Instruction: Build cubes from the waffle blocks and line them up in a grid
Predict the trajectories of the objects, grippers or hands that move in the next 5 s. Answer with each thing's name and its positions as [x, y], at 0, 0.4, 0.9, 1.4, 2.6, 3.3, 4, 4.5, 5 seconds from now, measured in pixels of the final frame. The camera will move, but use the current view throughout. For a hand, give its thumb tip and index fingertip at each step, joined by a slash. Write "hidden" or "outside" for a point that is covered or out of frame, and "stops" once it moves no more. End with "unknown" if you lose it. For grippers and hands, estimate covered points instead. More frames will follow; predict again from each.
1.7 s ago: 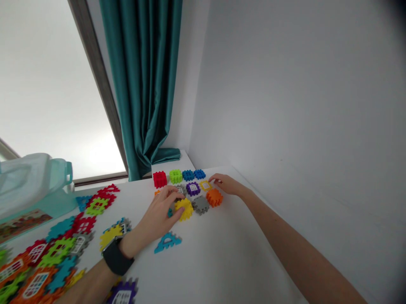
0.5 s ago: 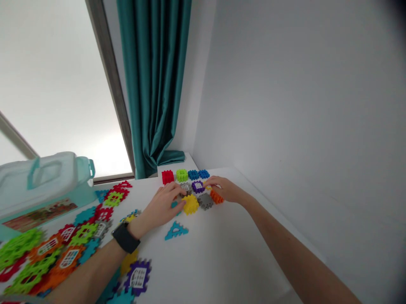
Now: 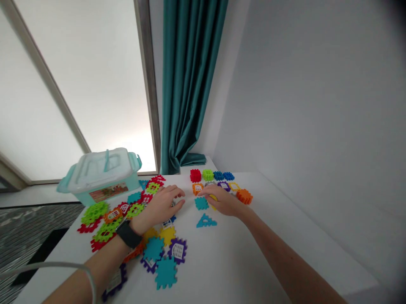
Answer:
left hand: [183, 201]/[184, 199] [157, 211]/[159, 210] [156, 222]/[160, 215] [156, 225]/[160, 213] [154, 217]/[154, 211] [154, 215]/[157, 212] [156, 219]/[155, 205] [160, 226]/[159, 212] [159, 225]/[158, 212]
right hand: [205, 197]/[197, 197] [181, 214]/[171, 208] [169, 221]/[160, 214] [168, 222]/[161, 213] [170, 214]/[166, 210] [168, 217]/[166, 211] [170, 215]/[165, 204] [166, 217]/[166, 209] [167, 217]/[166, 208]

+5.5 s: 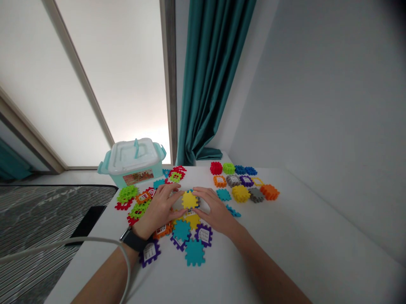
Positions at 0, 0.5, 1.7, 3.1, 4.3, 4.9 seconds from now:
yellow square waffle block: [189, 200] [190, 199] [188, 204] [225, 195] [242, 191] [241, 190]
left hand: [184, 208]/[185, 194] [186, 208]/[186, 195] [185, 206]/[186, 205] [219, 205]/[217, 190] [227, 203]/[228, 200] [227, 203]/[227, 200]
right hand: [196, 209]/[191, 196] [198, 205]/[194, 201] [197, 207]/[193, 207] [226, 204]/[226, 195] [244, 195]/[243, 190] [247, 196]/[243, 192]

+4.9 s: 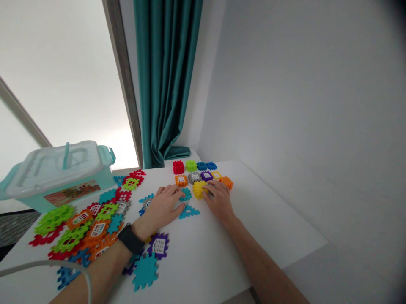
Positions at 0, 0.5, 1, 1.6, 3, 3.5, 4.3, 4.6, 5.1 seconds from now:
gray waffle block with white window: [149, 204] [149, 204] [149, 204] [149, 204] [145, 213] [144, 213] [147, 212] [144, 213] [142, 220]
left hand: [184, 204]/[185, 200] [184, 204]/[184, 200] [162, 203]/[164, 199] [130, 214]/[133, 210] [140, 226]/[139, 205] [138, 225]/[139, 206] [135, 221]/[136, 212] [132, 220]/[136, 213] [132, 221]/[140, 214]
right hand: [204, 192]/[202, 188] [205, 192]/[202, 189] [187, 198]/[182, 197] [156, 213]/[149, 210] [150, 221]/[144, 211] [153, 221]/[147, 205] [153, 220]/[151, 205] [152, 222]/[149, 206] [152, 228]/[141, 217]

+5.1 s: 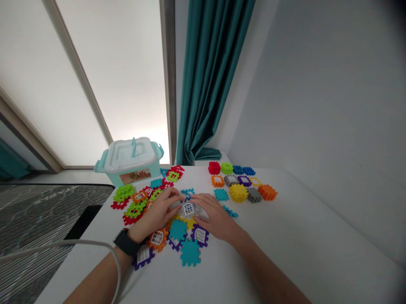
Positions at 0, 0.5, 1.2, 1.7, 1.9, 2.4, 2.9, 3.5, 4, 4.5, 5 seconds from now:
gray waffle block with white window: [188, 209] [191, 204] [188, 201] [192, 206] [191, 206] [191, 207] [191, 208] [189, 205] [189, 205] [196, 206] [218, 197]
left hand: [179, 207]/[185, 203] [182, 212]/[184, 196] [184, 211]/[185, 195] [185, 207]/[186, 211] [185, 205]/[188, 208] [186, 205]/[190, 210] [186, 203]/[188, 210] [185, 210]/[184, 205] [186, 215]/[184, 198] [194, 217]/[191, 200] [216, 206]/[212, 192]
right hand: [196, 217]/[188, 205] [199, 214]/[193, 207] [198, 210]/[192, 202] [197, 203]/[198, 208] [196, 202]/[198, 207] [195, 202]/[193, 202] [195, 204]/[193, 207] [198, 209]/[191, 208] [192, 214]/[190, 203] [201, 215]/[197, 204] [224, 205]/[219, 196]

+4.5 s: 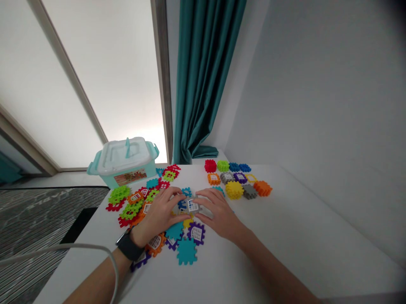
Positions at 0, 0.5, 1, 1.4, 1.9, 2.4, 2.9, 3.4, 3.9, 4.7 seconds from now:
gray waffle block with white window: [192, 205] [213, 195] [228, 181] [230, 172] [230, 173] [228, 175] stops
left hand: [190, 216]/[186, 199] [212, 204]/[207, 191] [226, 189]/[224, 176] [228, 179]/[226, 169] [226, 177]/[225, 171] [223, 178]/[224, 173] [223, 180]/[223, 175] [222, 178]/[222, 174] [213, 182]/[215, 178] [176, 197]/[178, 194]
right hand: [196, 214]/[192, 204] [219, 204]/[215, 194] [235, 189]/[230, 181] [236, 178]/[232, 172] [237, 176]/[233, 172] [235, 179]/[231, 176] [235, 180]/[231, 179] [237, 178]/[233, 176] [226, 182]/[222, 181] [192, 200]/[187, 196]

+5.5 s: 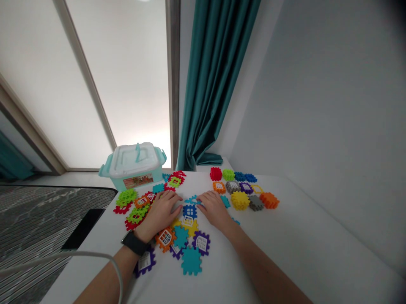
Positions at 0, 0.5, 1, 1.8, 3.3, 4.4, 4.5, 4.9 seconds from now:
left hand: [180, 206]/[183, 204] [181, 207]/[182, 204] [182, 206]/[183, 203] [182, 202]/[182, 205] [179, 195]/[178, 203] [184, 209]/[185, 199] stops
right hand: [197, 206]/[196, 203] [195, 208]/[193, 205] [195, 208]/[193, 207] [200, 203]/[198, 202] [193, 213]/[192, 212] [197, 206]/[195, 204] stops

